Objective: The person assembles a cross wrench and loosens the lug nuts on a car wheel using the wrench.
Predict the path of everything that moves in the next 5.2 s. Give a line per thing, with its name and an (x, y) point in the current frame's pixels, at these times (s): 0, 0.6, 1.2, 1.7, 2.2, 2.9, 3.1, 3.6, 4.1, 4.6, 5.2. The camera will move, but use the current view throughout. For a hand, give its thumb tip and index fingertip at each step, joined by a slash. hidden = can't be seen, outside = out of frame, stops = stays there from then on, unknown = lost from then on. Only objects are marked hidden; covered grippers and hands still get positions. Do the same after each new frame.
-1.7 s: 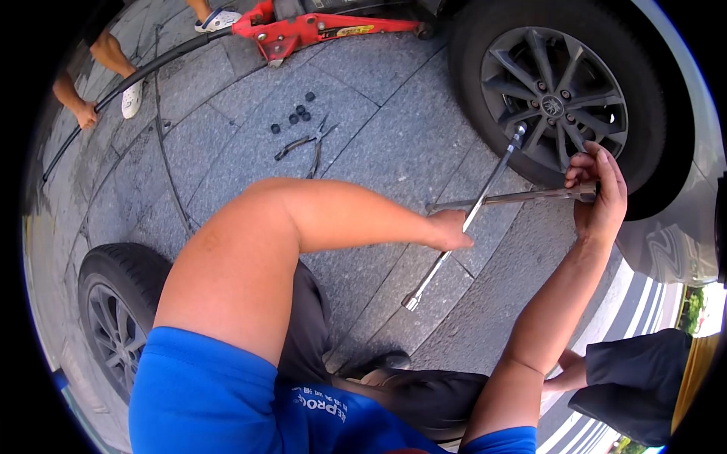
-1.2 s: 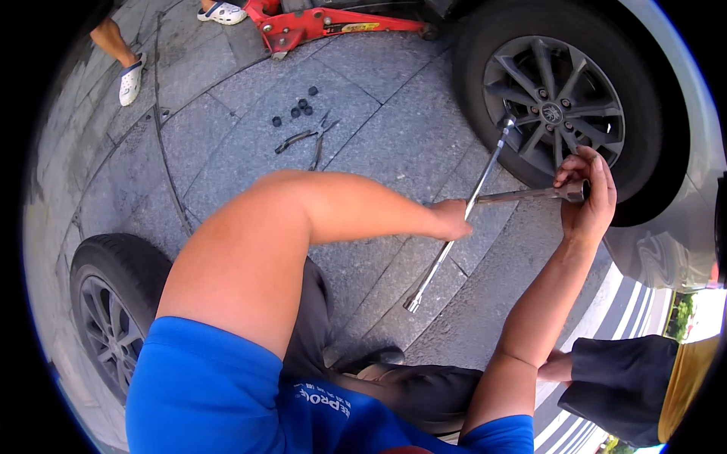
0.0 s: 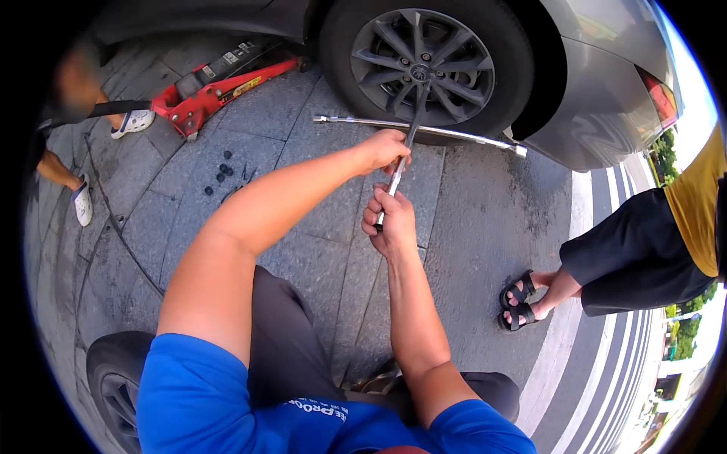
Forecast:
chrome cross lug wrench: (413, 128) (459, 148) (455, 143) (442, 133) (439, 127) (435, 126) (440, 128) (445, 124) (440, 122) (437, 117) (436, 117)
left hand: (408, 151)/(410, 154) (431, 182)/(431, 161) (444, 171)/(437, 177) (436, 160)/(429, 164) (432, 152)/(419, 152) (431, 157)/(421, 156) (431, 152)/(425, 152) (433, 149)/(430, 150) (437, 149)/(425, 153) (437, 154)/(421, 157) (436, 153)/(422, 160)
right hand: (377, 189)/(375, 187) (424, 211)/(418, 203) (419, 207)/(418, 203) (416, 201)/(409, 190) (416, 184)/(411, 174) (391, 192)/(388, 186) (410, 193)/(398, 181) (421, 194)/(410, 177) (416, 192)/(406, 176) (403, 186)/(394, 177) (410, 189)/(398, 176)

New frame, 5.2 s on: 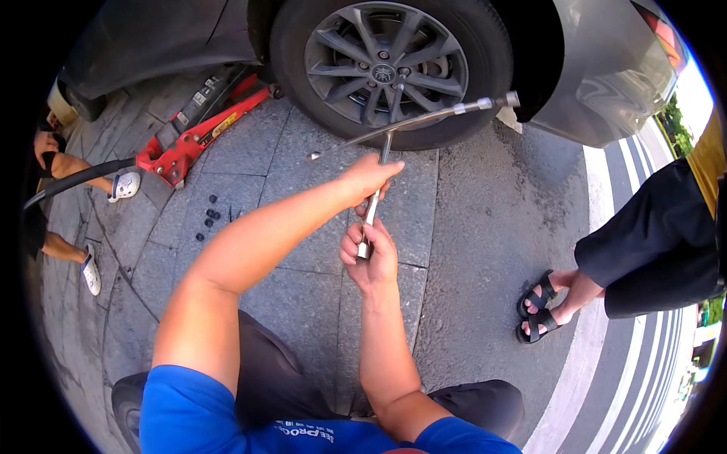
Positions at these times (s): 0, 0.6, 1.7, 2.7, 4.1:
left hand: (402, 170)/(386, 182) (395, 170)/(386, 175) (390, 160)/(384, 167) (392, 161)/(390, 164) (380, 160)/(373, 156)
right hand: (365, 224)/(355, 209) (357, 223)/(348, 211) (361, 220)/(356, 207) (363, 224)/(349, 206) (340, 224)/(339, 217)

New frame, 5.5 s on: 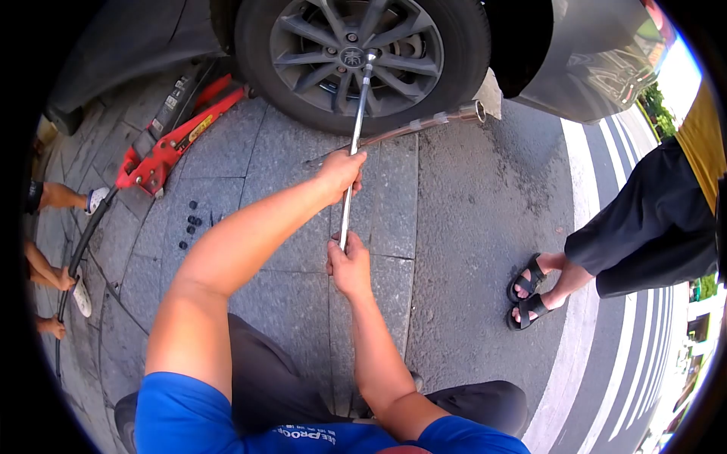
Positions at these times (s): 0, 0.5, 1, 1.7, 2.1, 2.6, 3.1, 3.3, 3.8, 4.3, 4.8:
chrome cross lug wrench: (354, 145) (283, 229) (213, 250) (255, 169) (333, 154) (352, 148) (358, 141) (349, 137) (347, 128) (343, 130) (343, 134)
left hand: (364, 154)/(360, 168) (304, 231)/(309, 239) (226, 249)/(234, 258) (267, 181)/(268, 189) (337, 169)/(332, 177) (354, 161)/(348, 171) (366, 154)/(352, 157) (358, 155)/(344, 154) (349, 158)/(351, 159) (351, 174)/(342, 169) (344, 170)/(330, 167)
right hand: (331, 243)/(334, 239) (336, 286)/(332, 283) (251, 288)/(262, 293) (279, 257)/(271, 253) (308, 244)/(306, 240) (324, 235)/(320, 229) (349, 221)/(340, 208) (330, 214)/(321, 206) (330, 224)/(314, 210) (314, 229)/(307, 219) (305, 235)/(304, 226)

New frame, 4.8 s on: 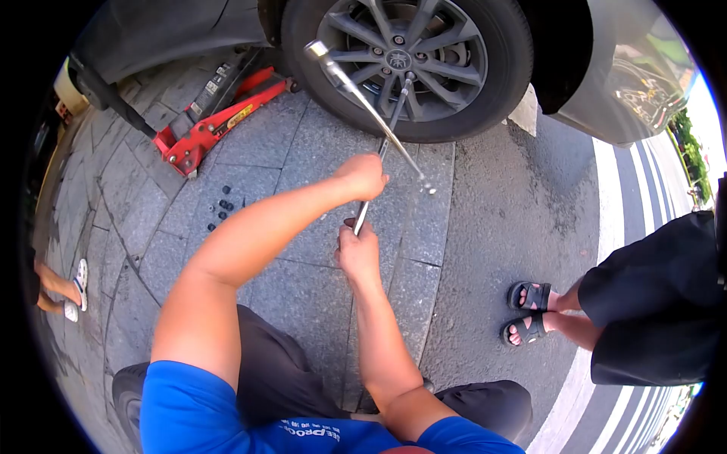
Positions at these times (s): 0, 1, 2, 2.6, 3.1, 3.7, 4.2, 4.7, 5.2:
left hand: (386, 169)/(372, 166) (395, 169)/(384, 174) (398, 161)/(387, 170) (398, 161)/(387, 169) (403, 154)/(395, 170) (403, 163)/(389, 169) (395, 163)/(379, 163) (396, 157)/(387, 164) (394, 155)/(388, 165)
right hand: (342, 227)/(342, 219) (361, 222)/(353, 212) (363, 221)/(354, 207) (358, 225)/(356, 214) (366, 223)/(358, 205) (355, 227)/(348, 215) stops

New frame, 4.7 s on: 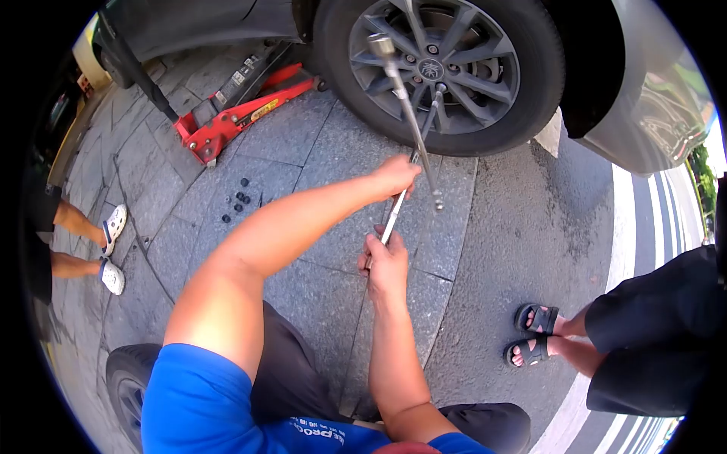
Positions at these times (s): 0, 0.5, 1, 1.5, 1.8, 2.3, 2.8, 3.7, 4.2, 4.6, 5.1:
chrome cross lug wrench: (419, 145) (414, 154) (414, 158) (404, 180) (339, 235) (265, 248) (271, 209) (419, 126) (416, 109) (406, 99) (409, 89)
left hand: (422, 169)/(413, 174) (421, 167)/(414, 176) (423, 174)/(416, 178) (414, 189)/(412, 199) (355, 240)/(363, 249) (274, 249)/(281, 255) (284, 216)/(290, 224) (414, 141)/(406, 150) (418, 125)/(406, 137) (405, 113)/(397, 125) (412, 108)/(421, 119)
right hand: (372, 238)/(375, 226) (370, 237)/(371, 224) (373, 236)/(381, 231) (402, 271)/(403, 271) (403, 303)/(401, 300) (312, 293)/(321, 300) (328, 286)/(327, 284) (360, 234)/(362, 226) (366, 208)/(362, 194) (339, 187)/(339, 181) (354, 201)/(335, 190)

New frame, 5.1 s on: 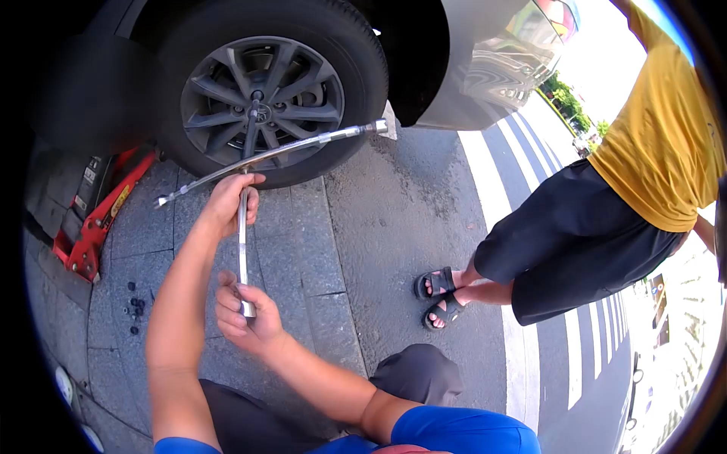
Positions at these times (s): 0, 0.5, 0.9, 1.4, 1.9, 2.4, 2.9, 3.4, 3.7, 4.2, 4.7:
chrome cross lug wrench: (245, 163) (239, 176) (228, 187) (228, 168) (232, 188) (232, 181) (235, 176) (233, 184) (224, 180) (225, 190) (232, 184)
left hand: (252, 174)/(262, 180) (249, 183)/(257, 188) (245, 184)/(254, 191) (247, 187)/(254, 193) (252, 197)/(250, 211) (256, 197)/(248, 210) (258, 196)/(251, 210) (262, 184)/(258, 200) (254, 186)/(249, 209) (251, 197)/(243, 212) (258, 196)/(243, 208)
right hand: (241, 288)/(222, 285) (241, 286)/(222, 277) (240, 290)/(217, 279) (243, 280)/(223, 275) (232, 279)/(216, 274) (232, 280)/(221, 284) (229, 285)/(225, 277) (239, 284)/(232, 270) (232, 283)/(222, 277) (221, 293)/(216, 280) (222, 289)/(226, 283)

